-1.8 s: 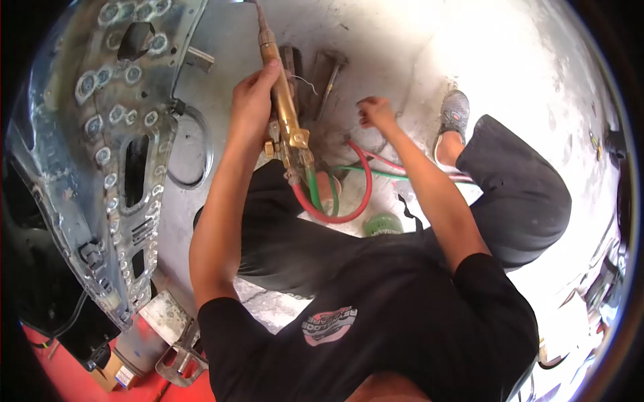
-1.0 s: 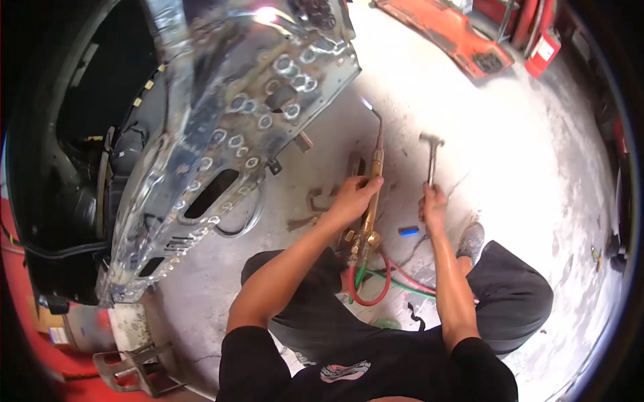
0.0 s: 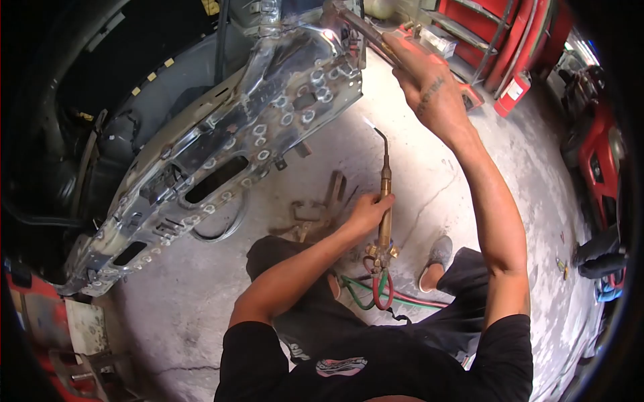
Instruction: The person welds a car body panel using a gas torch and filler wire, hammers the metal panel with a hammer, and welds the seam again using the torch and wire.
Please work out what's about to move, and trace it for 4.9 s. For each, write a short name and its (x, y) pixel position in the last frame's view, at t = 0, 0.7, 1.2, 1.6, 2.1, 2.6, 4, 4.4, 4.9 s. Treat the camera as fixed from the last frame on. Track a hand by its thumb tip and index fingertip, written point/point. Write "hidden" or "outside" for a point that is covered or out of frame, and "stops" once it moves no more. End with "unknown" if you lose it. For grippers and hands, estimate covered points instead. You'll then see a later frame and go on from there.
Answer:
brass gas welding torch: (385, 206) (388, 211) (381, 227) (380, 242) (382, 216) (383, 205) (459, 158) (436, 136) (405, 134)
metal-handled hammer: (370, 36) (364, 32) (361, 75) (355, 79) (379, 94) (400, 222) (438, 240) (438, 240) hidden
thin bent filler wire: hidden hidden hidden hidden hidden hidden (270, 73) (249, 67) (241, 64)
left hand: (392, 198)/(390, 208) (396, 203)/(392, 212) (387, 205)/(383, 214) (390, 213)/(388, 206) (388, 210)/(383, 223) (389, 201)/(383, 214) (265, 104)/(251, 76) (241, 90)/(243, 86) (236, 79)/(234, 82)
right hand: (403, 72)/(386, 37) (399, 62)/(382, 29) (350, 116)/(362, 103) (332, 119)/(337, 111) (373, 132)/(378, 121) (399, 237)/(401, 227) (484, 225)/(466, 175) (461, 208)/(451, 161) (426, 211)/(423, 165)

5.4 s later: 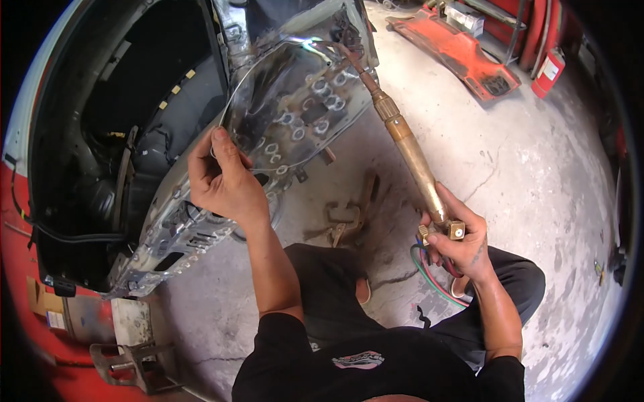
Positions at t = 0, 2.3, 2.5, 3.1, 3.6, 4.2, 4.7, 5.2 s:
right hand: (428, 238)/(433, 186) (449, 229)/(437, 186) (450, 228)/(437, 186) (434, 235)/(437, 183) (432, 234)/(436, 184) unknown

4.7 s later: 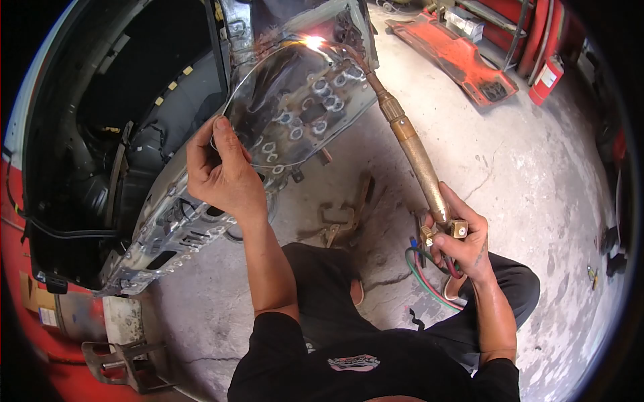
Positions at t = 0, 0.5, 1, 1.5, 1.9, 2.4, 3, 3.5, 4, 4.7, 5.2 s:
right hand: (432, 239)/(436, 187) (432, 237)/(435, 187) (431, 236)/(435, 187) (431, 236)/(434, 187) (430, 235)/(434, 187) (442, 234)/(437, 187) (445, 230)/(436, 189) (444, 230)/(436, 189) stops

